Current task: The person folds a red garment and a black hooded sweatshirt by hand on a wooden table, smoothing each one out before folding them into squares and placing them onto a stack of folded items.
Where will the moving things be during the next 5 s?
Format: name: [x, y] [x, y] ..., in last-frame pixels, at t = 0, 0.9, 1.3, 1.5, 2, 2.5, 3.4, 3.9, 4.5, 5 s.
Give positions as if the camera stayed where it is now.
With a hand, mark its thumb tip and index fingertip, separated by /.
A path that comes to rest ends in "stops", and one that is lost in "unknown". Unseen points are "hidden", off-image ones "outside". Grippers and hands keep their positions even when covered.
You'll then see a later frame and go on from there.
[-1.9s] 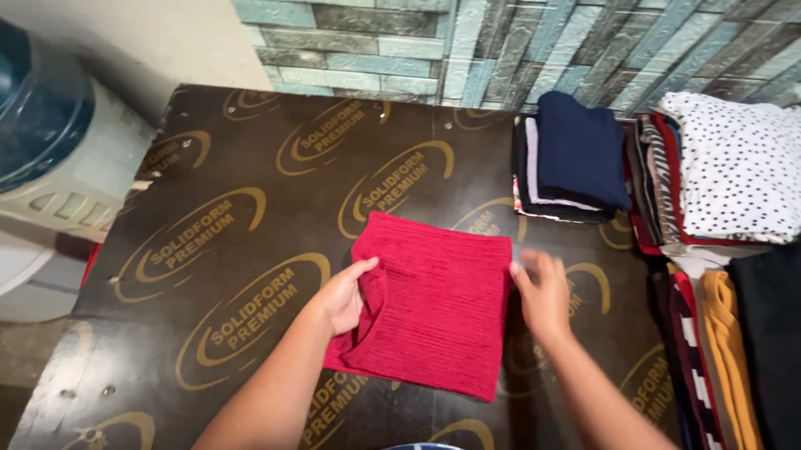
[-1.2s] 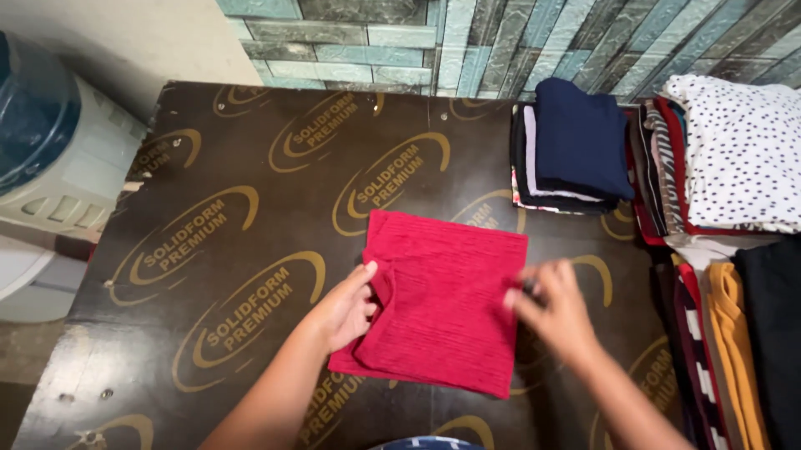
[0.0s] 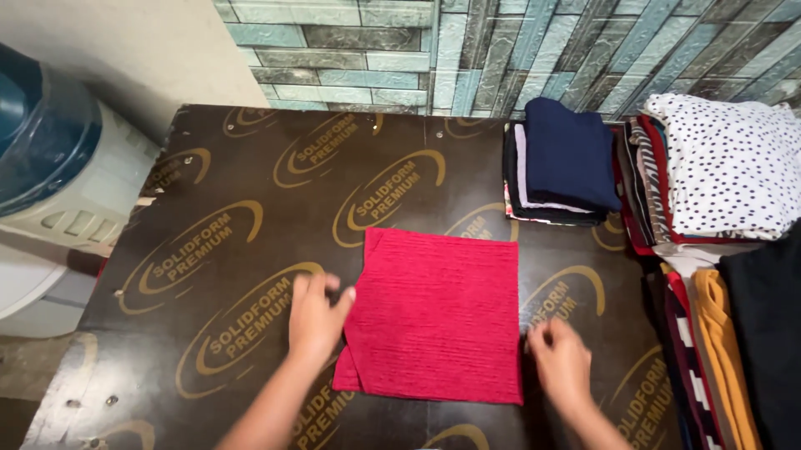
red sleeveless top: [436, 315] [436, 315] [440, 324] [442, 334] [427, 320] [394, 315] [447, 332] [442, 296] [438, 289] [440, 296]
left hand: [354, 293]/[339, 288] [433, 285]/[433, 253] [401, 259]/[390, 216] [417, 288]/[409, 285] [386, 328]/[375, 311] [389, 298]/[387, 286] [427, 304]/[459, 316] [377, 272]/[403, 273] [368, 311]/[356, 315] [375, 263]/[365, 268]
right hand: [533, 327]/[540, 337] [443, 296]/[455, 260] [466, 288]/[474, 240] [470, 304]/[474, 264] [460, 317]/[456, 295] [395, 333]/[399, 292] [476, 304]/[436, 310] [489, 267]/[482, 252] [493, 335]/[514, 311] [498, 270]/[519, 265]

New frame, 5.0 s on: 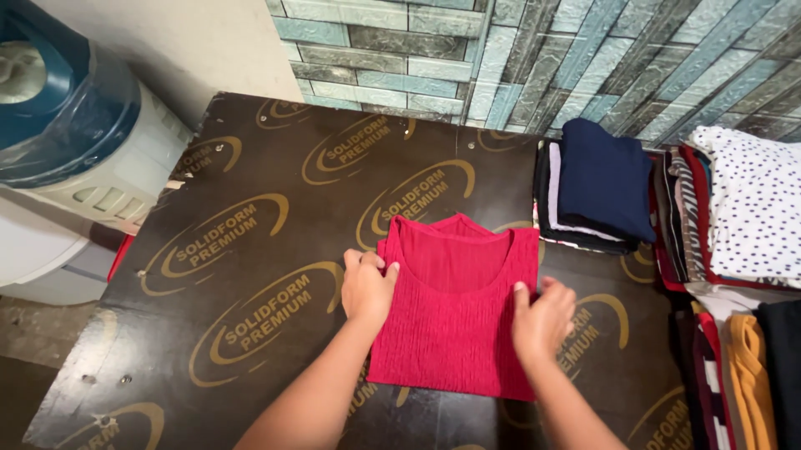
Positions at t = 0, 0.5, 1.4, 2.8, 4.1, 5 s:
red sleeveless top: [456, 307] [453, 307] [453, 307] [455, 319] outside outside
left hand: [393, 266]/[381, 270] [408, 275]/[404, 252] [439, 268]/[437, 243] [412, 301]/[406, 293] outside [793, 431]/[743, 408]
right hand: [517, 287]/[540, 284] [480, 287]/[497, 264] [469, 272]/[483, 241] [506, 320]/[513, 318] outside outside

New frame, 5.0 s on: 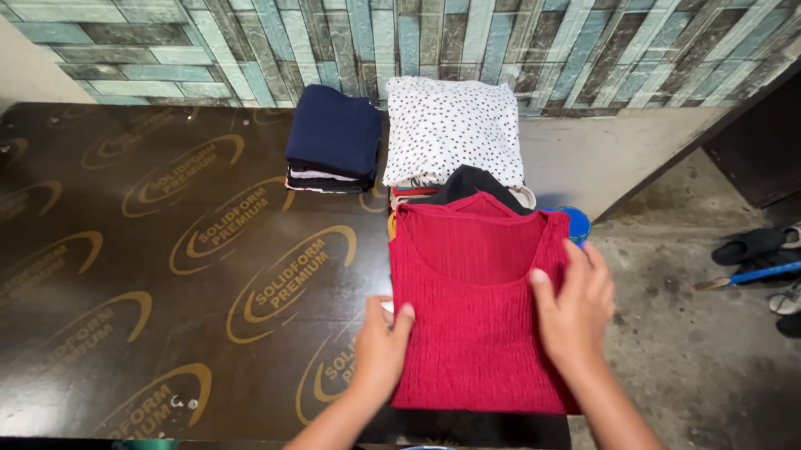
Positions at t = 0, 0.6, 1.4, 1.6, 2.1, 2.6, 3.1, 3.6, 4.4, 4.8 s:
red sleeveless top: [481, 310] [461, 306] stops
black hooded sweatshirt: hidden outside outside outside outside outside outside [233, 301] [256, 282] [248, 271]
left hand: [407, 304]/[390, 298] [366, 252]/[373, 253] outside outside outside outside outside [15, 259]/outside [145, 303]/[140, 290] [115, 307]/[134, 282]
right hand: [535, 275]/[571, 244] [454, 257]/[479, 219] outside outside outside outside outside [231, 242]/[244, 229] [201, 377]/[202, 365] [173, 278]/[178, 279]

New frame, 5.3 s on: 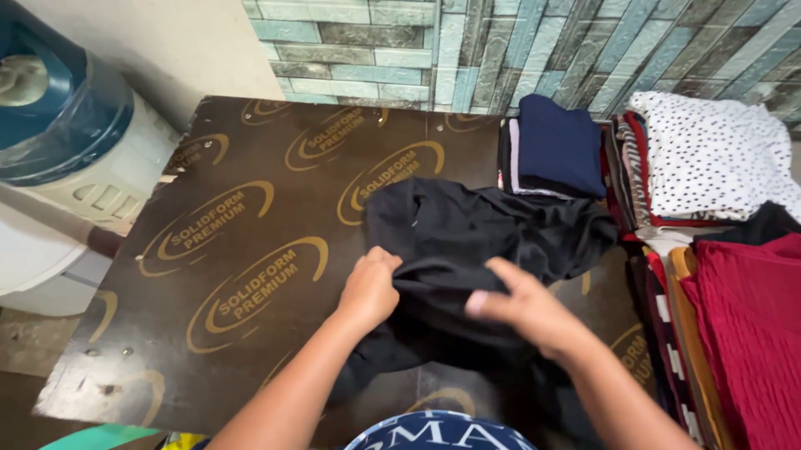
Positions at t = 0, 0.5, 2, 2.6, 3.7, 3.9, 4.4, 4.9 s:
black hooded sweatshirt: [476, 275] [478, 296] [465, 326] [470, 328] [469, 299] [454, 311] [472, 311] [450, 322]
left hand: [394, 279]/[406, 257] [387, 292]/[395, 263] [430, 281]/[439, 252] [430, 287]/[446, 268] [281, 202]/[262, 197] [409, 282]/[395, 268] [309, 238]/[320, 245] [460, 330]/[447, 312]
right hand: [481, 308]/[481, 274] [480, 328]/[483, 280] [477, 323]/[467, 285] [486, 305]/[467, 284] [561, 252]/[576, 229] [501, 298]/[546, 257] [597, 288]/[595, 266] [528, 276]/[528, 261]

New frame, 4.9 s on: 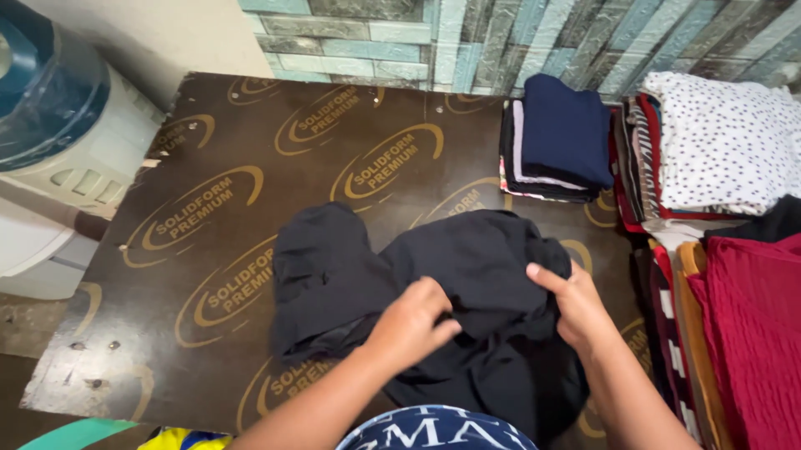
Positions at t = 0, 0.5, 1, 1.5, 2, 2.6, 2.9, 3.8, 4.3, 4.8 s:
black hooded sweatshirt: [451, 306] [455, 298] [480, 299] [447, 310] [470, 297] [455, 290] [450, 295] [461, 295] [446, 300] [457, 297]
left hand: [459, 328]/[446, 308] [423, 321]/[428, 291] [392, 259]/[391, 280] [457, 294]/[446, 287] [414, 252]/[414, 269] [403, 224]/[444, 244] [436, 270]/[446, 264] [461, 288]/[466, 286] [393, 226]/[411, 225] [441, 251]/[467, 251]
right hand: [532, 270]/[533, 253] [560, 249]/[543, 235] [602, 229]/[594, 222] [524, 290]/[524, 252] [583, 246]/[612, 231] [455, 306]/[442, 291] [468, 287]/[462, 260] [487, 274]/[477, 267] [487, 277]/[475, 260] [478, 269]/[451, 267]

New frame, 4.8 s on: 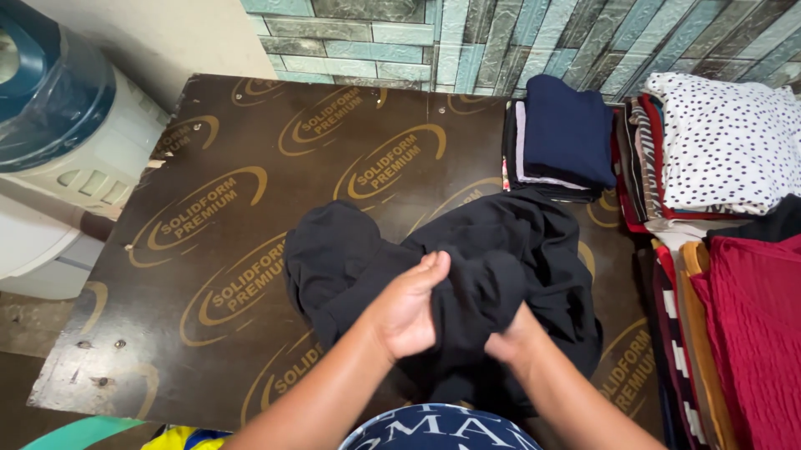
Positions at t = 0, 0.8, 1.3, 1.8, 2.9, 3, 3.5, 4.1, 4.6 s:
black hooded sweatshirt: [461, 300] [466, 294] [457, 298] [464, 303] [439, 272] [438, 277] [428, 208] [418, 193] [424, 216]
left hand: [445, 254]/[471, 254] [433, 273]/[423, 260] [385, 277]/[390, 255] [452, 288]/[454, 236] [281, 215]/[291, 205] [272, 222]/[287, 211] [204, 98]/[229, 91] [311, 258]/[301, 259] [242, 198]/[235, 198]
right hand: [482, 272]/[455, 270] [558, 248]/[579, 174] [567, 275]/[561, 247] [507, 249]/[509, 246] [617, 259]/[629, 245] [626, 271]/[633, 253] [647, 133]/[647, 107] [479, 292]/[495, 293] [652, 190]/[658, 182]

